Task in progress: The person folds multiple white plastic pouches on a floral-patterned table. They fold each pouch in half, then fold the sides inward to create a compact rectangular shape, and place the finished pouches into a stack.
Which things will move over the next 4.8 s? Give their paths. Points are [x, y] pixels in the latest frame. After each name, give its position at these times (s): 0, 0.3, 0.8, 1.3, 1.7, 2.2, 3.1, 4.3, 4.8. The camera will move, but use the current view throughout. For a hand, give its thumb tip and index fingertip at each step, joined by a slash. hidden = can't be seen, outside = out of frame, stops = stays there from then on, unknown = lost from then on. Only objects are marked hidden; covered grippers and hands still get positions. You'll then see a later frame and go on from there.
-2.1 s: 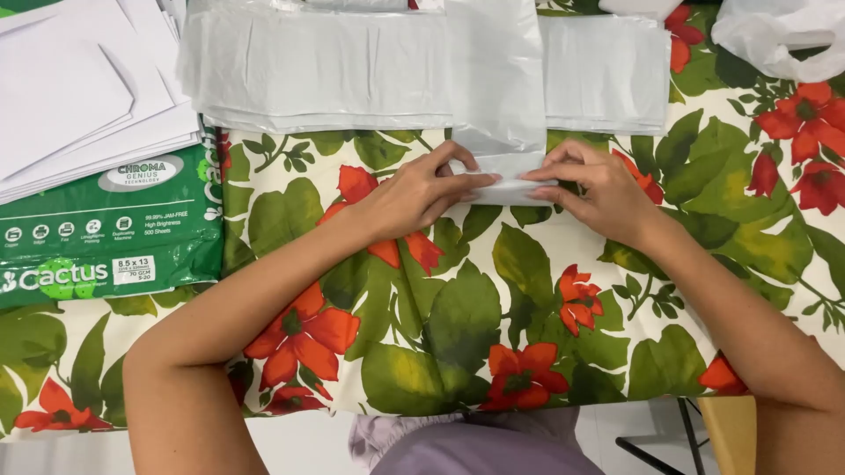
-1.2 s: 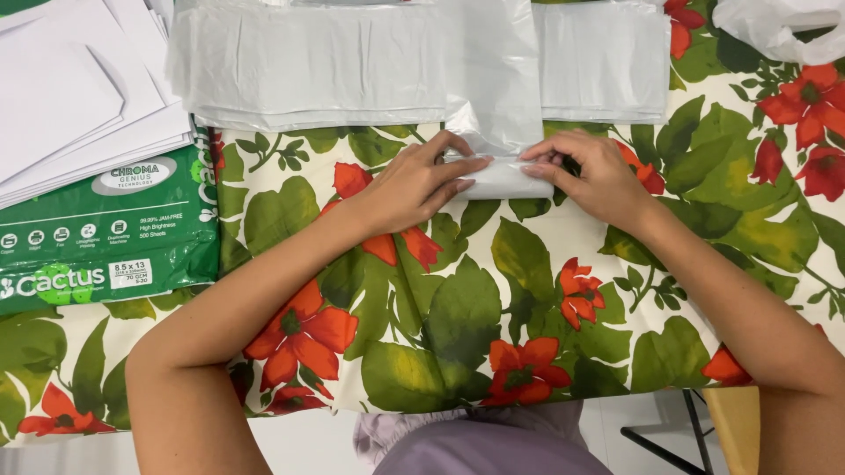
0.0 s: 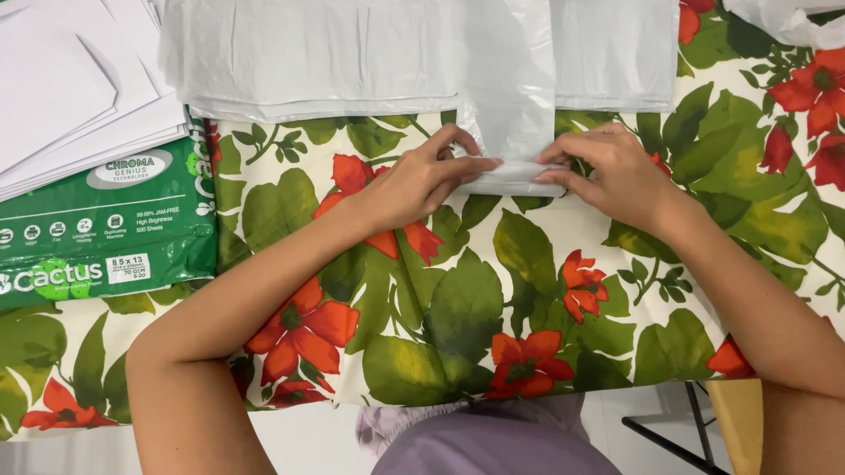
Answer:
white plastic pouch: [510, 137] [508, 137] [500, 132] [498, 129] [498, 128] [492, 128] [495, 130] [501, 136] [504, 133]
left hand: [467, 175]/[489, 168] [472, 195]/[487, 163] [470, 181]/[492, 164] [469, 180]/[490, 148] [480, 191]/[492, 150] [462, 173]/[495, 155] [473, 184]/[493, 149] [456, 168]/[487, 161] [467, 183]/[492, 156]
right hand: [539, 180]/[541, 166] [544, 166]/[546, 150] [545, 169]/[544, 158] [536, 175]/[539, 151] [538, 152]/[540, 144] [533, 166]/[540, 150] [535, 203]/[545, 123] [544, 160]/[540, 146] [541, 179]/[542, 161]

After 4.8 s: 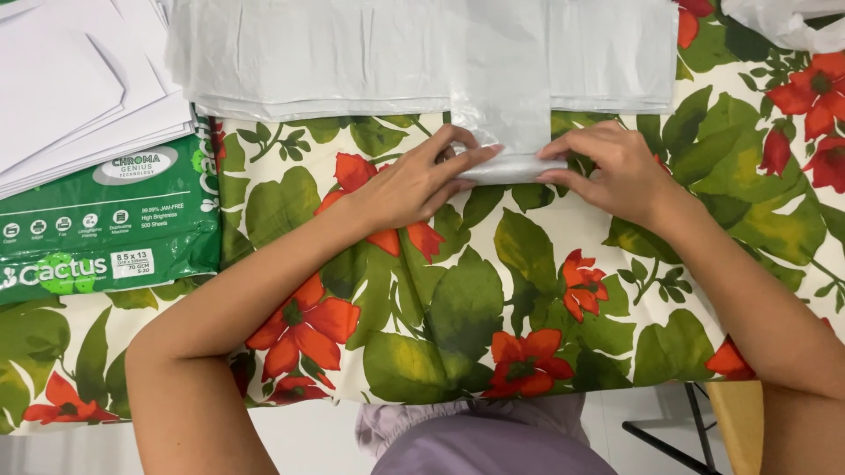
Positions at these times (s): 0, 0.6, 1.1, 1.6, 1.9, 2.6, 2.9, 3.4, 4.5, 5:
white plastic pouch: [504, 132] [508, 134] [511, 129] [509, 129] [509, 132] [514, 129] [506, 135] [507, 134] [504, 136] [512, 167]
left hand: [468, 181]/[493, 154] [465, 195]/[490, 162] [475, 179]/[494, 162] [439, 173]/[481, 151] [443, 172]/[482, 151] [475, 187]/[491, 165] [476, 185]/[496, 163] stops
right hand: [541, 177]/[542, 160] [529, 192]/[536, 163] [546, 165]/[544, 158] [542, 196]/[536, 163] [542, 196]/[536, 165] [549, 188]/[547, 159] [552, 168]/[550, 157] [551, 178]/[557, 158] [532, 170]/[543, 137] [544, 174]/[550, 170]

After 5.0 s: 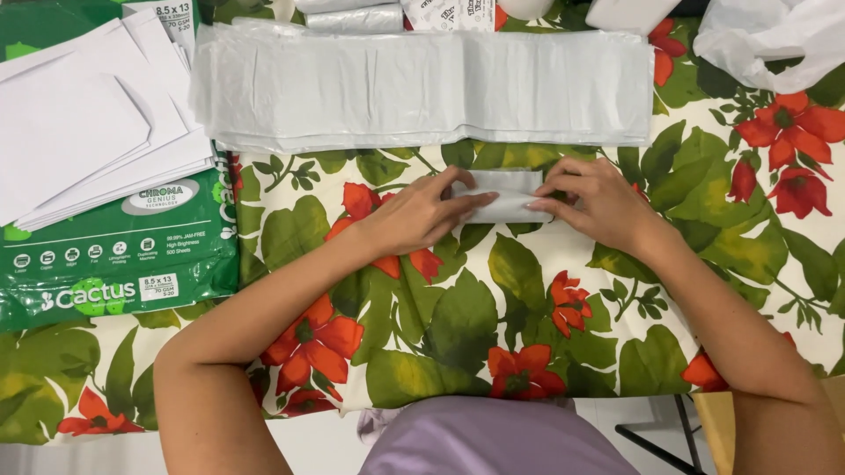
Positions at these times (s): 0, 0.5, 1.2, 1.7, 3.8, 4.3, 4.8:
white plastic pouch: [504, 199] [506, 199] [507, 196] [500, 189] [499, 109] [488, 90] [482, 84]
left hand: [468, 211]/[487, 199] [473, 235]/[492, 196] [467, 208]/[491, 183] [469, 218]/[483, 183] [474, 133]/[470, 106] [458, 111]/[458, 97] [450, 101]/[455, 84]
right hand: [533, 206]/[538, 202] [537, 204]/[542, 193] [532, 199]/[533, 184] [513, 212]/[519, 180] unknown

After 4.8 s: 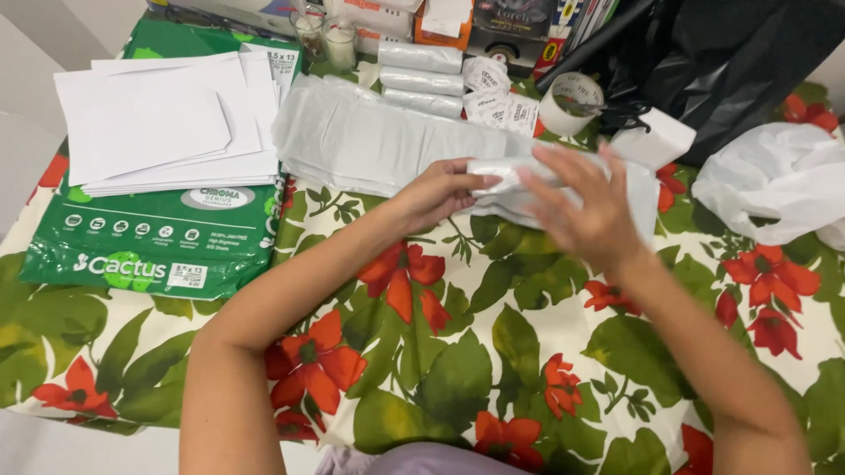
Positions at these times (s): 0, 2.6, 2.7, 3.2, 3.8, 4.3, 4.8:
white plastic pouch: [515, 177] [421, 36] [421, 36] [421, 36] [421, 36] hidden hidden
white plastic pouch: [456, 148] [456, 148] [456, 148] [456, 148] [471, 163] [476, 171] [481, 183]
left hand: [493, 184]/[497, 171] [485, 236]/[492, 233] [485, 236]/[491, 234] [486, 238]/[489, 233] [477, 220]/[500, 208] [461, 212]/[480, 181] [471, 214]/[469, 207]
right hand: [521, 205]/[521, 191] [812, 312]/[801, 310] [789, 324]/[778, 318] [779, 380]/[777, 327] [641, 246]/[675, 198] [627, 277]/[624, 245] [619, 305]/[627, 259]

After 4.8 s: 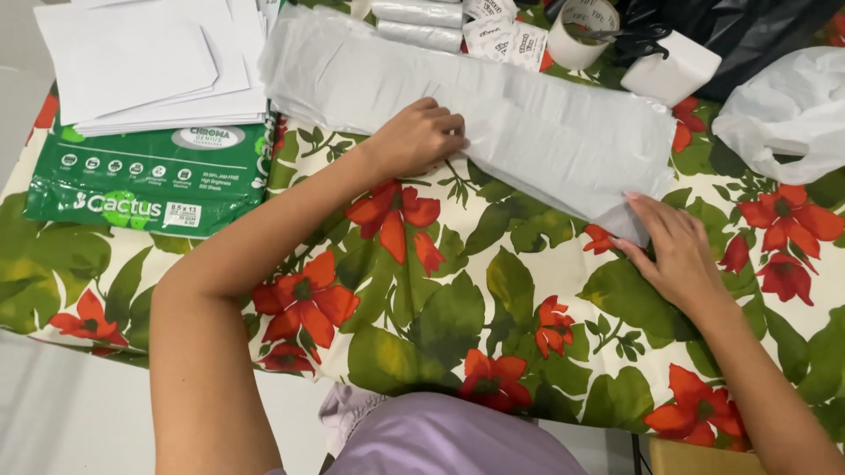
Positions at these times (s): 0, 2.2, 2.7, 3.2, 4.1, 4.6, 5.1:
white plastic pouch: [473, 116] hidden [512, 289] [503, 189] [506, 175] stops
stack of flat white plastic pouches: [459, 106] [459, 106] [459, 106] [459, 106] [447, 121] [447, 118] [459, 121]
left hand: [465, 153]/[464, 146] [467, 72]/[466, 54] [501, 14]/outside unknown

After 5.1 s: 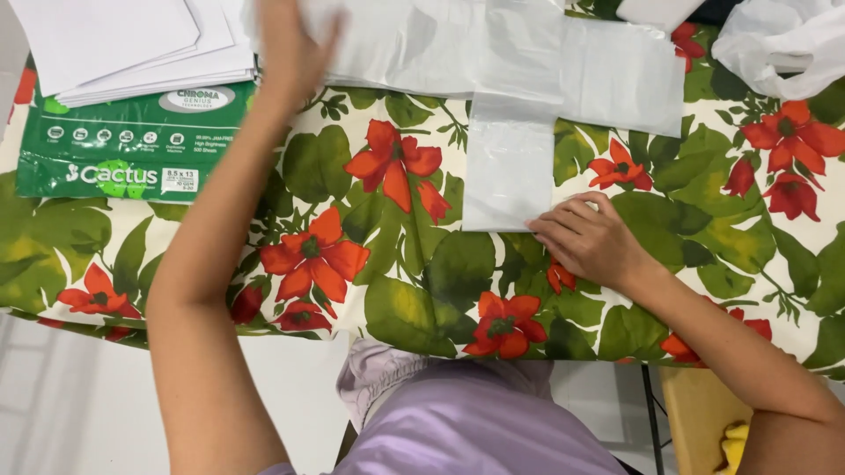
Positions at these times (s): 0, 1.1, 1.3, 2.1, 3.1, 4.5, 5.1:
right hand: [535, 234]/[532, 227] [545, 235]/[542, 226] [553, 224]/[550, 218] [554, 176]/[552, 166] [558, 165]/[559, 144] [555, 168]/[553, 161] [557, 171]/[555, 159]

